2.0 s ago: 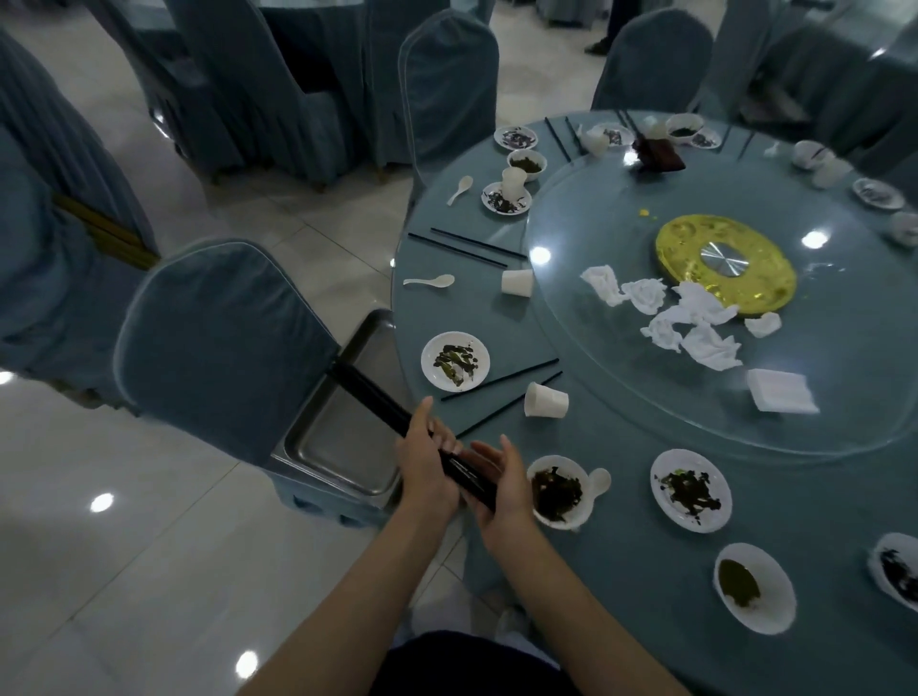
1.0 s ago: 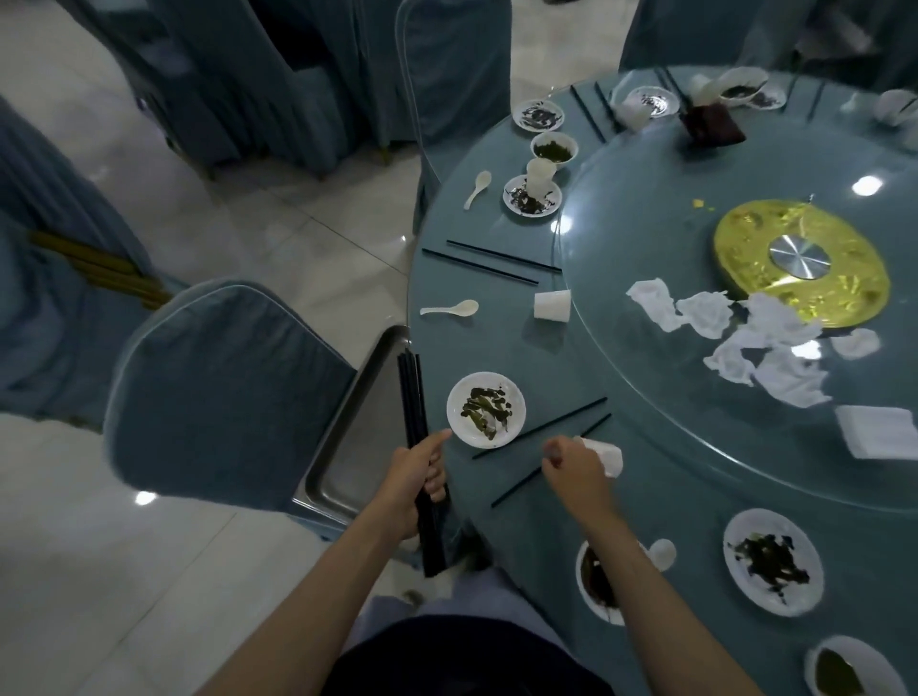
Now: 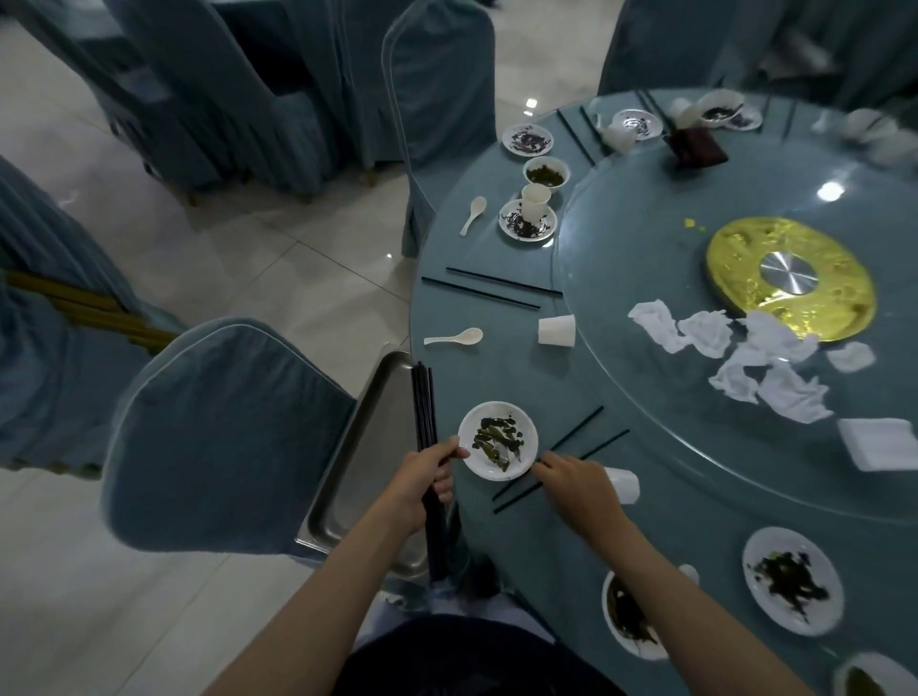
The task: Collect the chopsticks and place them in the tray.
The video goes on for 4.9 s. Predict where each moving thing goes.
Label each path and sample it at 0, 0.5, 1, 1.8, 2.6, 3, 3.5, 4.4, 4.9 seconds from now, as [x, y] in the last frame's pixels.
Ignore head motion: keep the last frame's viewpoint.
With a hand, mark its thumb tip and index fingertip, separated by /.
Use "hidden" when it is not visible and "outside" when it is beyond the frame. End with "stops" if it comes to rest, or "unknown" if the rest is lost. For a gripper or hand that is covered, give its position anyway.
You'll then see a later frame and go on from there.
bundle of black chopsticks: [430, 472] [454, 467] [414, 456] [382, 450] [401, 478] [391, 526] [313, 547] [148, 434] [151, 309]
black chopstick: [561, 471] [488, 447] [433, 435] hidden hidden hidden hidden hidden hidden
black chopstick: [549, 452] [549, 452] [549, 452] [542, 450] [457, 462] [421, 526] [346, 543] [186, 439] hidden
left hand: [460, 443]/[466, 462] [489, 433]/[506, 448] [441, 423]/[445, 435] [411, 411]/[385, 437] [424, 427]/[446, 431] [423, 480]/[444, 486] [341, 497]/[364, 502] [195, 398]/[171, 418] [193, 293]/[162, 298]
right hand: [565, 504]/[550, 492] [486, 481]/[478, 474] [527, 438]/[525, 436] [541, 449]/[548, 449] [454, 467]/[455, 465] [416, 516]/[420, 512] [378, 508]/[371, 513] [283, 432]/[274, 432] [271, 362]/[266, 369]

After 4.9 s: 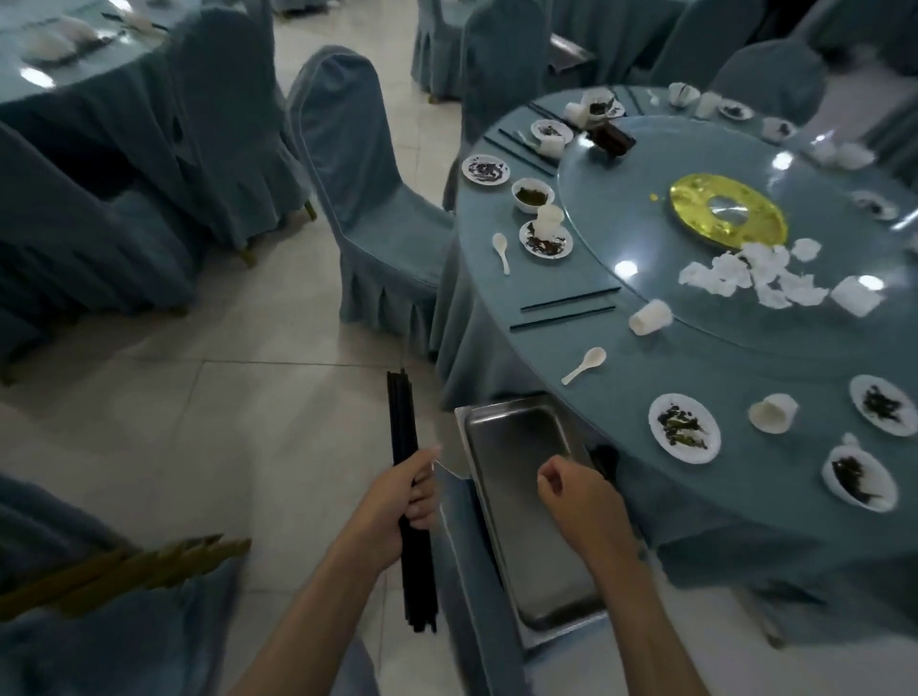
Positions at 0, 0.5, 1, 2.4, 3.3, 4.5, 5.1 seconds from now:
bundle of black chopsticks: [410, 501] [328, 411] [371, 311] [480, 202] [525, 205] [517, 188] [508, 169]
black chopstick: [562, 317] [562, 317] [562, 317] [562, 317] [530, 249] [516, 229] hidden
black chopstick: [571, 299] [571, 299] [571, 299] [571, 299] [571, 299] [566, 255] [561, 199]
left hand: [443, 454]/[416, 480] [366, 376]/[335, 389] [410, 296]/[382, 296] [508, 207]/[493, 195] [554, 203]/[549, 216] [544, 189]/[538, 189] [542, 168]/[523, 161]
right hand: [544, 476]/[544, 486] [464, 414]/[464, 425] [482, 342]/[480, 356] [551, 315]/[548, 317] [541, 211]/[542, 212] [556, 245]/[564, 247] [546, 197]/[554, 194]

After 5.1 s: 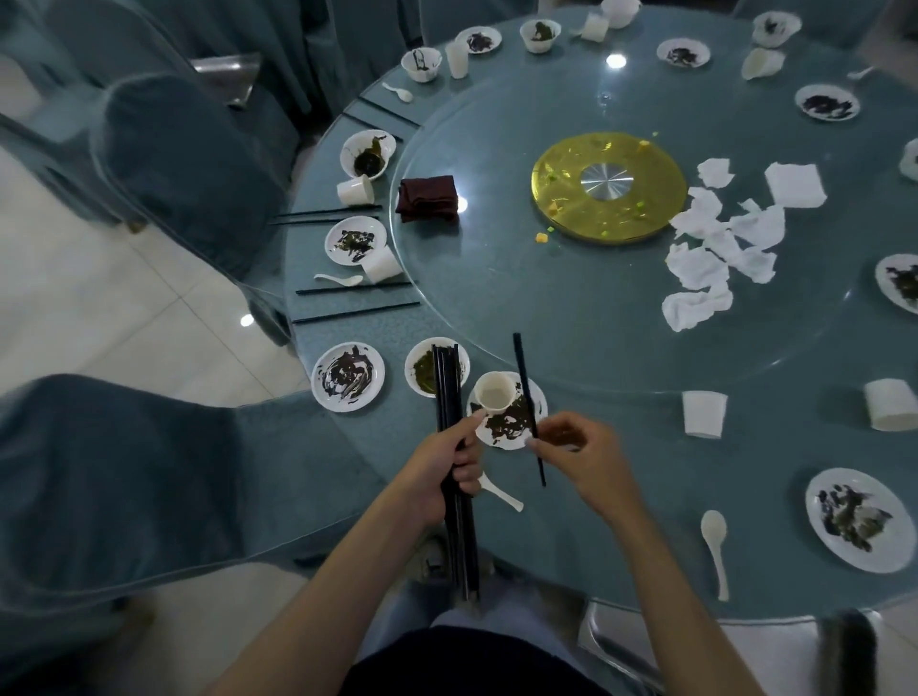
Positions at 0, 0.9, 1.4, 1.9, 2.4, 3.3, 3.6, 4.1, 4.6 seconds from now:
bundle of black chopsticks: [456, 472] [168, 600] [31, 557] outside outside [22, 253] [37, 204] [107, 189] [217, 189]
black chopstick: [529, 410] [194, 567] hidden hidden hidden hidden hidden hidden hidden
left hand: [488, 417]/[465, 445] [201, 519]/[173, 572] [56, 484]/[29, 529] outside outside [63, 238]/[35, 240] [73, 193]/[49, 191] [140, 192]/[112, 176] [250, 200]/[224, 180]
right hand: [528, 446]/[535, 435] [249, 515]/[233, 515] [190, 485]/[196, 477] [114, 438]/[116, 436] [36, 416]/[38, 413] [100, 323]/[105, 320] [105, 288]/[104, 287] [173, 278]/[176, 280] [311, 287]/[330, 316]

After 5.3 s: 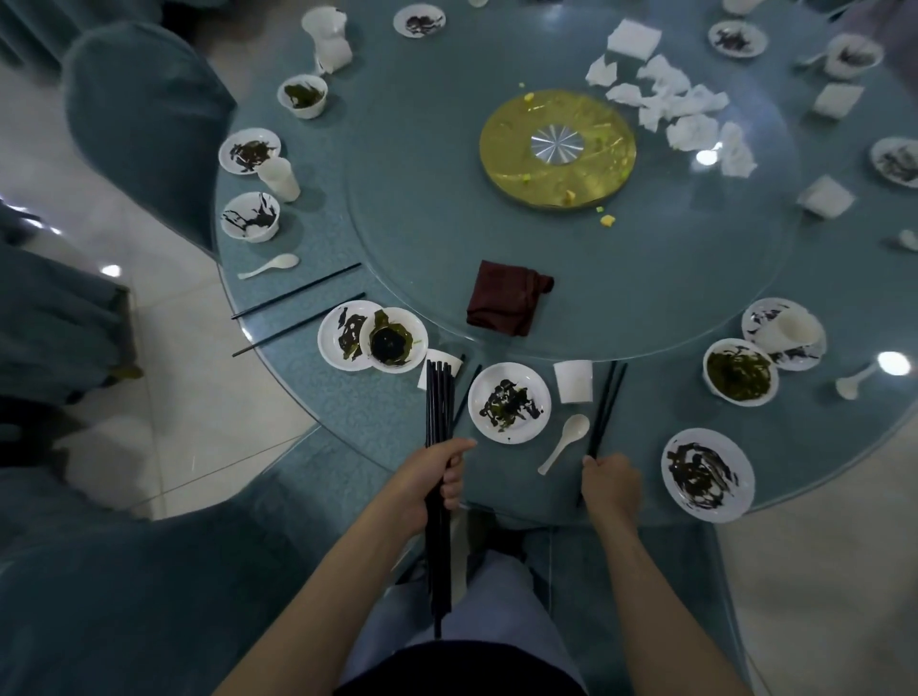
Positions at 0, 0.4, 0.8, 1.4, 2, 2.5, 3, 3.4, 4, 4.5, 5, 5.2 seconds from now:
bundle of black chopsticks: [439, 491] [424, 485] [431, 474] [401, 470] [326, 444] [276, 494] [255, 510] [287, 502] [361, 538] outside outside outside
pair of black chopsticks: [601, 431] [603, 441] [544, 428] [424, 463] hidden hidden hidden hidden hidden hidden hidden hidden
pair of black chopsticks: [459, 402] [459, 402] [459, 402] [459, 402] [459, 402] [459, 402] [448, 427] [447, 431] [488, 470] [414, 644] outside outside
left hand: [475, 448]/[451, 463] [453, 439]/[430, 462] [462, 424]/[473, 441] [411, 417]/[428, 427] [348, 410]/[334, 444] [289, 439]/[286, 480] [277, 464]/[268, 500] [312, 449]/[292, 476] [405, 499]/[380, 520] [385, 687]/outside outside outside
right hand: [588, 462]/[588, 485] [589, 466]/[586, 490] [530, 470]/[527, 477] [423, 507]/[431, 515] [431, 450]/[394, 456] [422, 444]/[438, 456] [433, 443]/[444, 454] [432, 446]/[455, 449] [466, 485]/[465, 473] [430, 645]/[419, 633] outside outside

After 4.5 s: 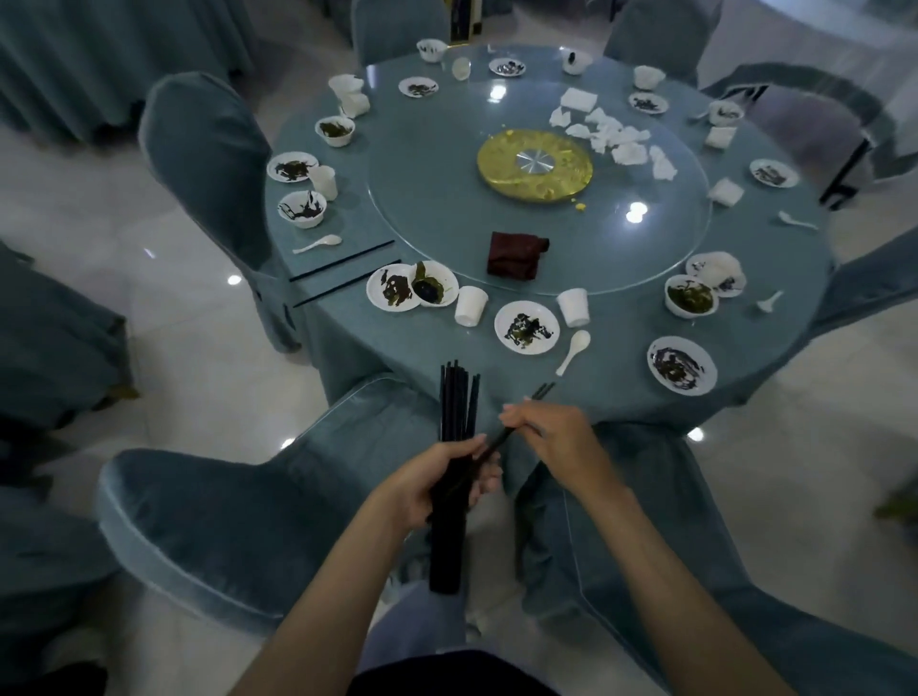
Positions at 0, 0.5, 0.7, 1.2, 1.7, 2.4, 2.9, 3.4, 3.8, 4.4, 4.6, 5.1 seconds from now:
bundle of black chopsticks: [452, 479] [364, 578] [306, 579] [125, 532] [108, 416] [182, 300] [165, 265] [129, 225] [157, 216] [179, 216] [182, 212] [189, 200]
pair of black chopsticks: [496, 443] [355, 624] [253, 635] outside hidden hidden hidden hidden hidden hidden hidden hidden
pair of black chopsticks: [346, 273] [346, 273] [346, 273] [346, 273] [346, 273] [346, 273] [346, 273] [346, 273] [343, 272] [348, 267] [347, 270] [313, 213]
left hand: [490, 442]/[500, 464] [393, 525]/[410, 531] [337, 524]/[355, 532] [152, 479]/[186, 491] [154, 377]/[115, 398] [214, 278]/[191, 291] [203, 260]/[170, 256] [166, 226]/[135, 219] [192, 219]/[163, 211] [213, 219]/[191, 210] [215, 213]/[193, 206] [224, 198]/[200, 194]
right hand: [513, 430]/[505, 420] [420, 500]/[412, 483] [368, 472]/[370, 480] [145, 456]/[146, 471] [173, 366]/[160, 379] [257, 328]/[240, 330] [274, 329]/[266, 326] [308, 283]/[317, 292] [324, 272]/[335, 286] [336, 263]/[340, 276] [336, 266]/[342, 280] [290, 219]/[299, 217]

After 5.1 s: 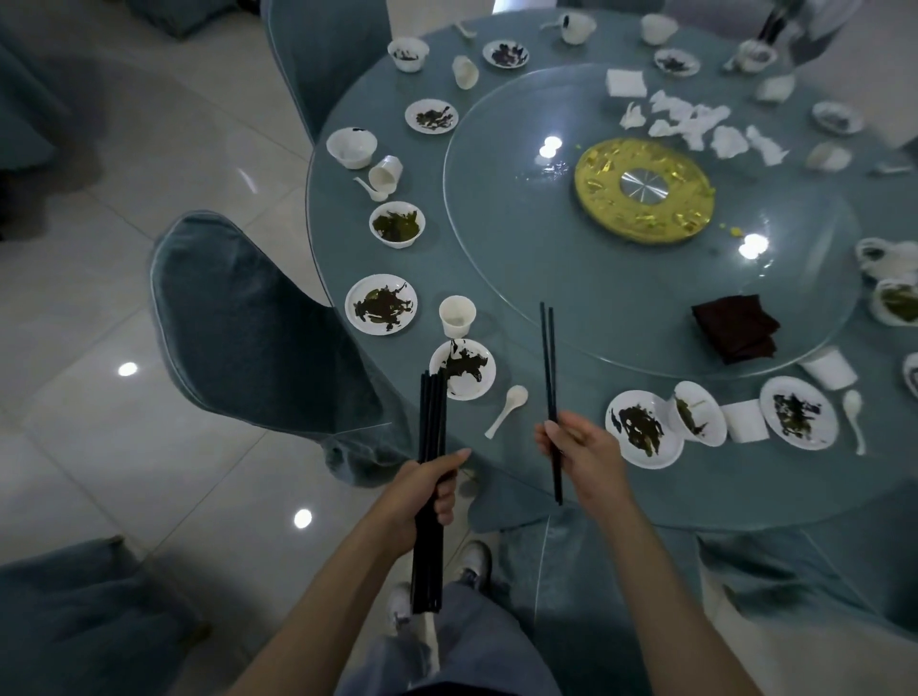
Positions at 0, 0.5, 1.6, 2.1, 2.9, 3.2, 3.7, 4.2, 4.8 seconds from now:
bundle of black chopsticks: [430, 491] [447, 484] [463, 527] [476, 602] outside outside outside outside outside
pair of black chopsticks: [552, 402] [497, 468] [497, 513] [493, 577] hidden hidden hidden hidden hidden
left hand: [472, 457]/[448, 476] [497, 439]/[497, 458] [510, 503]/[519, 513] [529, 563]/[501, 588] outside outside outside outside outside
right hand: [547, 432]/[546, 418] [510, 442]/[506, 432] [499, 477]/[506, 476] [546, 569]/[525, 568] outside outside outside outside outside

